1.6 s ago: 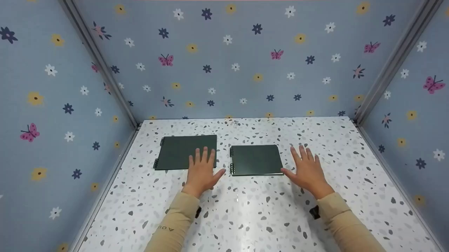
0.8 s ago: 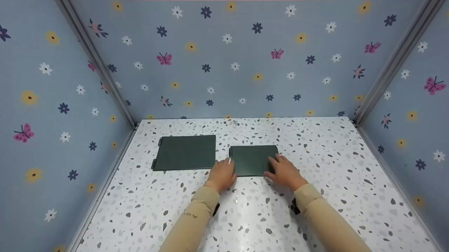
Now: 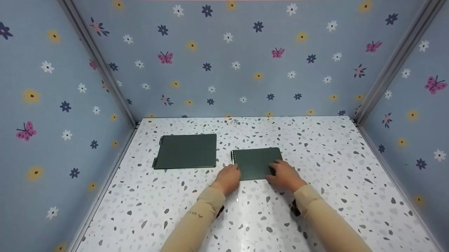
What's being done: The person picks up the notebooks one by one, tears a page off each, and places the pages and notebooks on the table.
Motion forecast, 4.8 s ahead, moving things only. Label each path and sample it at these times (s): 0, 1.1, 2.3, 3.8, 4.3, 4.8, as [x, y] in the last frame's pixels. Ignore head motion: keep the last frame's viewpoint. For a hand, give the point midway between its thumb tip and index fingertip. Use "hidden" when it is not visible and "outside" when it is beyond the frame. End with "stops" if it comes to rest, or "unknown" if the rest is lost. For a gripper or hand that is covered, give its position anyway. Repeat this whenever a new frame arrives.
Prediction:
small dark green spiral notebook: [257, 163] [267, 179] [270, 178] [256, 179] [250, 180] [249, 183]
left hand: [231, 171] [238, 188] [239, 187] [223, 167] [192, 167] [189, 186]
right hand: [264, 166] [283, 180] [290, 167] [268, 176] [269, 179] [270, 179]

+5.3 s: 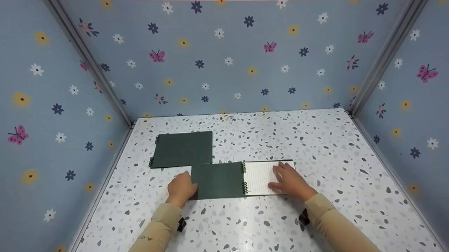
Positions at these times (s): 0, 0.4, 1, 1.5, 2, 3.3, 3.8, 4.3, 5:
left hand: [189, 180] [222, 170] [228, 171] stops
right hand: [266, 172] [268, 168] [268, 170] [267, 170] [271, 165] [282, 171] [285, 173] [283, 176] [284, 177]

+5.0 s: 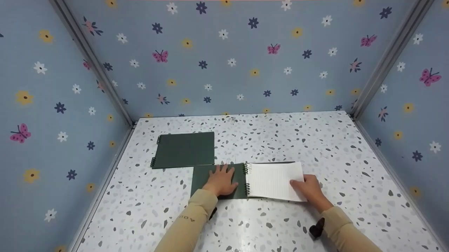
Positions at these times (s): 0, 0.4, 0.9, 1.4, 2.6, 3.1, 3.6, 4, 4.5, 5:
white lined notebook page: [276, 181] [278, 183] [279, 184] [291, 182] [351, 149] [347, 151] [349, 156] stops
right hand: [286, 179] [289, 181] [290, 182] [300, 179] [353, 155] [353, 161] [348, 170] [331, 160] [300, 160] [282, 174]

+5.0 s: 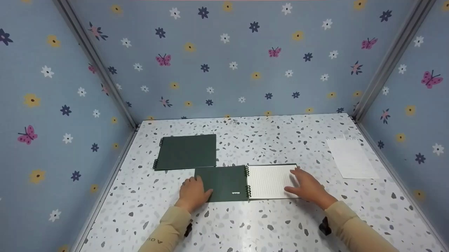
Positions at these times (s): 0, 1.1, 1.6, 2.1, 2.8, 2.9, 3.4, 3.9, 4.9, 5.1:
small dark green spiral notebook: [249, 183] [250, 182] [254, 181] [270, 180] [276, 178] [276, 178] [277, 181] [275, 181] [281, 172] [286, 167]
left hand: [200, 181] [192, 170] [211, 174] [240, 170] [273, 182] [271, 184] [250, 190] [247, 189] [252, 181] [243, 176]
right hand: [283, 176] [282, 183] [282, 183] [283, 176] [288, 163] [290, 167] [294, 176] [288, 175] [288, 178] [292, 173]

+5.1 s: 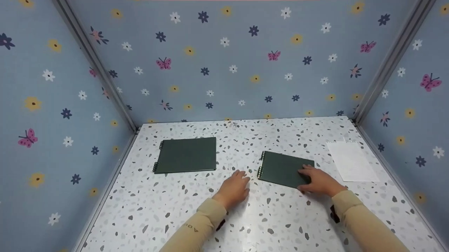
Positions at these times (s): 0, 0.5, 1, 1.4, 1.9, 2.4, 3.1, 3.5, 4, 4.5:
small dark green spiral notebook: [286, 170] [298, 160] stops
large dark green spiral notebook: [186, 155] [186, 155] [186, 155] [186, 155] [193, 157] [214, 166] [234, 183] stops
left hand: [243, 179] [213, 168] [179, 160] [182, 159] [189, 162] [210, 172] [227, 192] [220, 184] [215, 184] unknown
right hand: [292, 176] [303, 166] [287, 164] [269, 169] [259, 173] [253, 174] [244, 180] [243, 177] [246, 167] [249, 164]

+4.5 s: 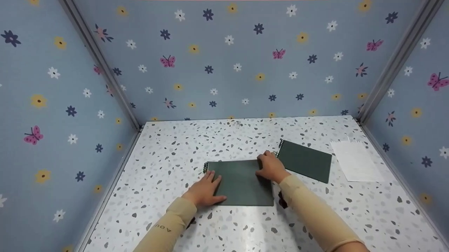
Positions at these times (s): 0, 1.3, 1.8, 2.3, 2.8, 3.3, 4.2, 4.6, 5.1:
large dark green spiral notebook: [238, 183] [237, 180] [235, 178] [233, 181] [209, 180] [204, 182] stops
right hand: [252, 163] [258, 167] [255, 158] [246, 177] [246, 184] [246, 184] [247, 179] [248, 173] [249, 174]

